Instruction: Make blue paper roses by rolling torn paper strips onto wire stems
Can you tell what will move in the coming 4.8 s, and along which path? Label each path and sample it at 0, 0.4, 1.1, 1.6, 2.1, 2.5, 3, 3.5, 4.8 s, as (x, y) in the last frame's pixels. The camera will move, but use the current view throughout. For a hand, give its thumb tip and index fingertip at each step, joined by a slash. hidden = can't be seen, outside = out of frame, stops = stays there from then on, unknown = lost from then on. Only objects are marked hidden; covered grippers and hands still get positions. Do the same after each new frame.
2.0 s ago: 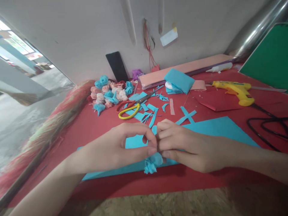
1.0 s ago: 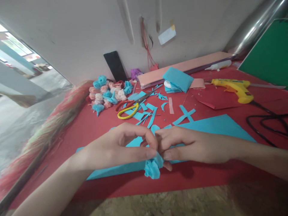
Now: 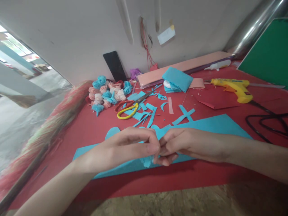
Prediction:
blue paper rose on wire stem: (148, 161) (146, 152) (152, 134) (153, 123) (152, 124) (149, 126) (150, 128) (149, 128) (151, 129)
left hand: (160, 148)/(153, 165) (155, 133)/(156, 154) (144, 117)/(154, 119) (146, 131)/(148, 113) (153, 133)/(153, 113) (145, 129)/(149, 111) (149, 130)/(153, 115) (144, 136)/(141, 108) (148, 143)/(156, 154)
right hand: (160, 157)/(162, 165) (156, 153)/(161, 160) (155, 137)/(169, 147) (152, 130)/(159, 146) (149, 134)/(149, 142) (148, 133)/(149, 151) (148, 136)/(150, 152) (149, 136)/(151, 152) (150, 140)/(155, 158)

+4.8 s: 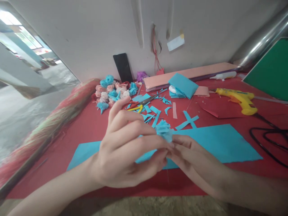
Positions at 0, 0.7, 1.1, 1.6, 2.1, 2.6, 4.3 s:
blue paper rose on wire stem: (164, 131) (164, 133) (160, 132) (162, 131) (162, 133) (163, 135) (163, 148)
left hand: (160, 143)/(168, 154) (154, 135)/(163, 133) (151, 134)/(152, 137) (159, 130)/(150, 148) (159, 133)/(149, 148) (156, 141)/(154, 135) unknown
right hand: (163, 141)/(166, 158) (161, 142)/(162, 158) (160, 141)/(167, 162) (159, 140)/(162, 159) (158, 142)/(163, 163) (158, 142)/(163, 163) (161, 155)/(161, 185)

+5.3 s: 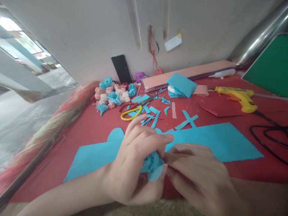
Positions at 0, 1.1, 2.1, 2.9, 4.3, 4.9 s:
blue paper rose on wire stem: (153, 165) (161, 144) (163, 138) (165, 129) (165, 152) (165, 174)
left hand: (155, 163)/(177, 144) (170, 151)/(168, 142) (171, 149)/(167, 150) (165, 138)/(164, 140) (178, 167)/(178, 155) outside/(190, 173)
right hand: (169, 163)/(157, 167) (175, 149)/(167, 156) (162, 148)/(163, 170) (160, 139)/(165, 160) (171, 161)/(162, 171) (167, 167)/(171, 180)

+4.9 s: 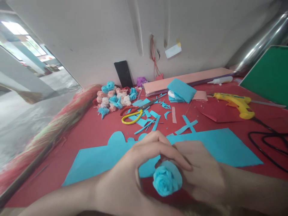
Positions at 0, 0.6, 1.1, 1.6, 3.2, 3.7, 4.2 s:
blue paper rose on wire stem: (166, 178) (169, 167) (171, 166) (170, 129) (162, 159) stops
left hand: outside/(190, 176) (164, 155)/(165, 162) (161, 152)/(162, 159) (149, 139)/(152, 132) (156, 151)/(151, 153) unknown
right hand: (168, 171)/(172, 185) (171, 158)/(158, 159) (173, 158)/(160, 159) (170, 141)/(179, 169) unknown

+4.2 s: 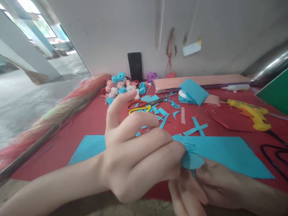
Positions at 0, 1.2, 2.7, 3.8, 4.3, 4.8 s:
blue paper rose on wire stem: (190, 154) (196, 192) (194, 140) (191, 179) (181, 172) (190, 164)
left hand: (178, 144)/(172, 152) (197, 157)/(200, 168) (193, 126)/(191, 134) (201, 161)/(205, 183) (202, 152)/(213, 179) (190, 133)/(209, 152)
right hand: (190, 167)/(181, 185) (189, 159)/(178, 167) (202, 137)/(202, 157) (200, 154)/(197, 172) (194, 164)/(194, 178) (193, 149)/(187, 161)

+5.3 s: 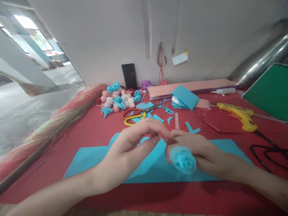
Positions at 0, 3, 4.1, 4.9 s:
blue paper rose on wire stem: (183, 160) (158, 131) (166, 142) (166, 137)
left hand: (160, 138)/(174, 143) (164, 142)/(168, 150) (173, 157)/(175, 170) (169, 153)/(171, 174)

